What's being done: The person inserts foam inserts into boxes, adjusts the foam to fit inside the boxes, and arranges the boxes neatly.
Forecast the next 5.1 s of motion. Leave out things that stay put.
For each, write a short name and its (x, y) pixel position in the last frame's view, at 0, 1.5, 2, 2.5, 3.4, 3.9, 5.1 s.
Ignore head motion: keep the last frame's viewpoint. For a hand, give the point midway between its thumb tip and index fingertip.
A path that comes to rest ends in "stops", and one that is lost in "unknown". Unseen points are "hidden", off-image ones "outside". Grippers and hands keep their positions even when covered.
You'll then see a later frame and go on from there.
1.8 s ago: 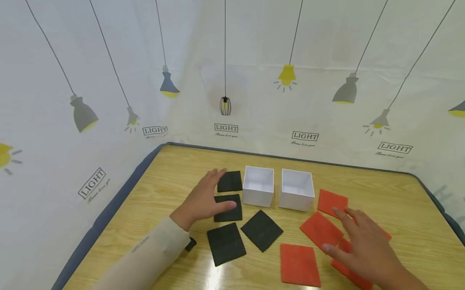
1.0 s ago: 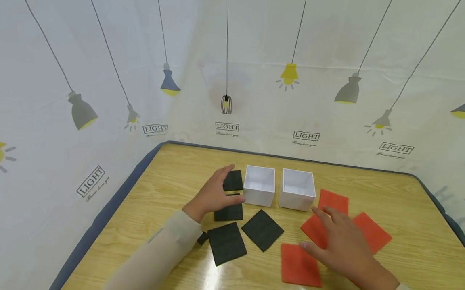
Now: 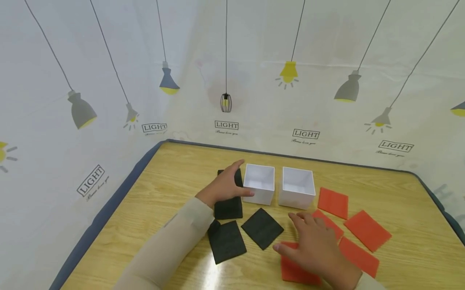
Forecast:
right hand: (279, 226) (269, 228) (268, 231) (266, 235) (268, 235) stops

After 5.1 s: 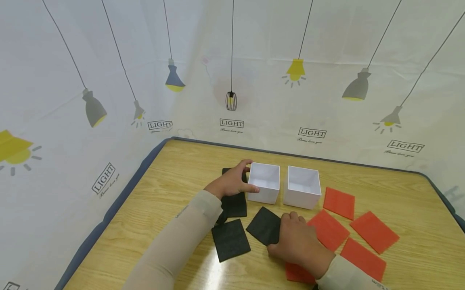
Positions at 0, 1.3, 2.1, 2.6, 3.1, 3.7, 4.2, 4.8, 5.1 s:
black square foam insert: (265, 226) (265, 226) (264, 227) (266, 225) (269, 219) (273, 213) (272, 210) (271, 209) (271, 206)
right hand: (275, 232) (269, 228) (272, 229) (274, 227) (277, 221) (280, 213) (279, 211) (279, 209) (279, 207)

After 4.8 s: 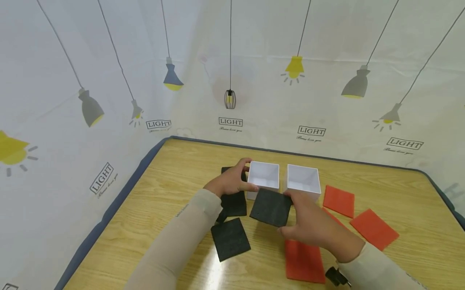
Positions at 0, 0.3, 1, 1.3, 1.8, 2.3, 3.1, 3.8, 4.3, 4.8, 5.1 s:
black square foam insert: (271, 208) (270, 205) (269, 197) (269, 194) (269, 189) (266, 183) (264, 178) (264, 176) (264, 173) stops
right hand: (278, 208) (278, 206) (277, 198) (276, 196) (276, 190) (274, 184) (272, 179) (272, 177) (271, 174) stops

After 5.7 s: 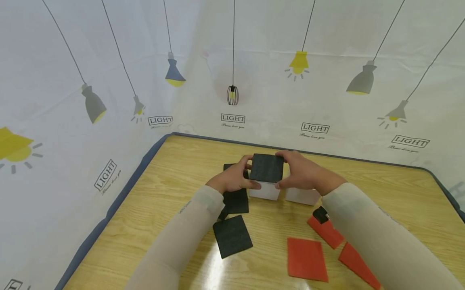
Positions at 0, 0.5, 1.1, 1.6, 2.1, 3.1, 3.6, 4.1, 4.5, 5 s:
right hand: (274, 168) (274, 168) (274, 169) (273, 170) (273, 171) (269, 172) (267, 176) stops

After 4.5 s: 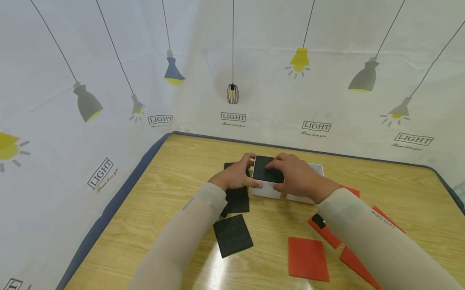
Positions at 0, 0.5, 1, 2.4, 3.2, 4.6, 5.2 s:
right hand: (268, 176) (268, 177) (266, 178) (267, 182) (268, 187) (259, 185) (258, 188)

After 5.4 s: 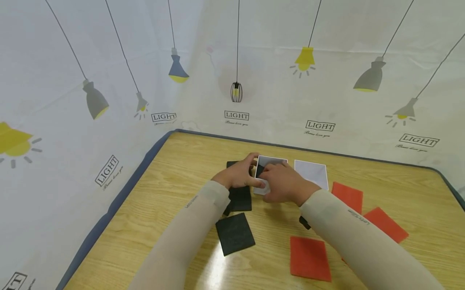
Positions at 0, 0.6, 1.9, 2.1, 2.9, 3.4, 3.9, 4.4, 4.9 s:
right hand: (261, 187) (260, 182) (260, 193) (257, 197) (248, 213) (245, 220) (244, 224) stops

